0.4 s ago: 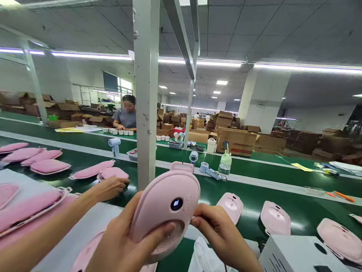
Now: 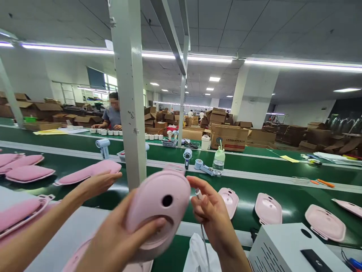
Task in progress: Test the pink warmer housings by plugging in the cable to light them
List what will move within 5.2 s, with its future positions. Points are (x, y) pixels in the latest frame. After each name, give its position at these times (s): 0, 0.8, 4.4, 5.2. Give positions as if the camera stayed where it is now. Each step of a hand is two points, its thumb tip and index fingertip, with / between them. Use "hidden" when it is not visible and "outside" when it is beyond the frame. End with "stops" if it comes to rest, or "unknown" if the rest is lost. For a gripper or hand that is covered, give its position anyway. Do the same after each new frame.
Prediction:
pink warmer housing: (158, 213) (187, 211) (190, 205) (240, 186)
pink warmer housing: (106, 168) (106, 168) hidden (188, 181)
white charging cable: (199, 194) (211, 193) (210, 189) (229, 185)
left hand: (170, 210)/(159, 191) (185, 213)/(175, 192) (181, 207)/(167, 199) (189, 194)/(190, 187)
right hand: (199, 194)/(189, 181) (196, 193)/(199, 181) (203, 190)/(195, 178) (219, 180)/(223, 178)

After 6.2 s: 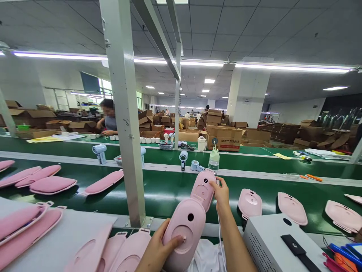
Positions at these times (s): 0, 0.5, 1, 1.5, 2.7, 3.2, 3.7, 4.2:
pink warmer housing: (204, 189) (218, 194) stops
pink warmer housing: (184, 233) (168, 202) (159, 200) (162, 202) hidden (152, 209) (166, 204) (172, 204)
white charging cable: (218, 184) (219, 180) (182, 201) (185, 209) (176, 216) (191, 197) (196, 193) (196, 189)
left hand: (184, 232)/(181, 223) (167, 203)/(162, 189) (160, 197)/(155, 183) (166, 202)/(155, 188) unknown
right hand: (213, 178)/(213, 177) (214, 176)/(215, 175) (182, 201)/(175, 214) (186, 209)/(176, 217) (169, 215)/(164, 226) (184, 198)/(178, 182) (185, 190)/(181, 181) (186, 187)/(181, 181)

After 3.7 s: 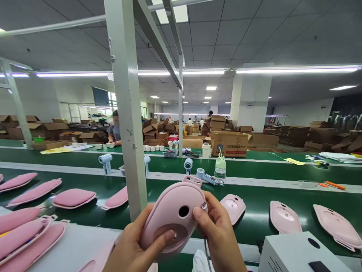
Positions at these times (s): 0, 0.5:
left hand: (175, 222)/(166, 207) (182, 220)/(176, 205)

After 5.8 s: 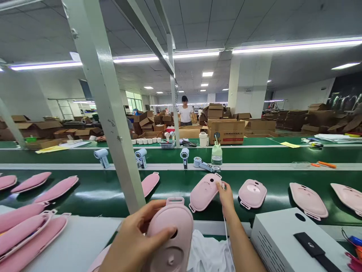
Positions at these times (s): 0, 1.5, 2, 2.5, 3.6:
pink warmer housing: (205, 192) (193, 195) stops
pink warmer housing: (170, 238) (158, 212) (146, 215) (144, 216) (167, 212)
white charging cable: (223, 186) (185, 213) (175, 216) (175, 199) (194, 191)
left hand: (177, 224)/(169, 204) (158, 204)/(155, 193) (148, 214)/(145, 195) unknown
right hand: (220, 180)/(221, 179) (181, 217)/(177, 228) (167, 221)/(165, 227) (164, 201)/(162, 185) (178, 195)/(181, 182)

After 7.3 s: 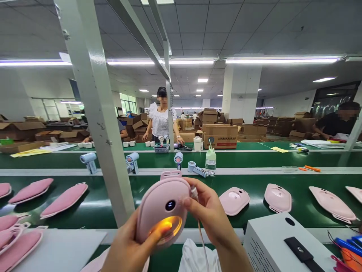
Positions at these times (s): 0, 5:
pink warmer housing: (163, 212) (190, 198)
white charging cable: (194, 193) (184, 209)
left hand: (167, 218)/(157, 207) (144, 234)/(143, 210)
right hand: (184, 196)/(178, 180) (168, 211)/(167, 194)

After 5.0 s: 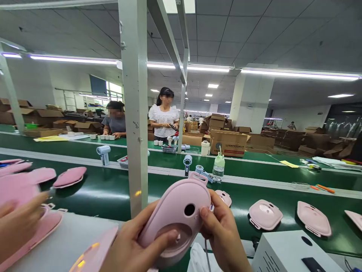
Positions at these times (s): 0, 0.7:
pink warmer housing: (175, 221) (186, 215)
white charging cable: (212, 209) (215, 201)
left hand: (173, 227)/(167, 205) (184, 216)/(180, 202)
right hand: (199, 208)/(193, 193) (203, 195)/(199, 188)

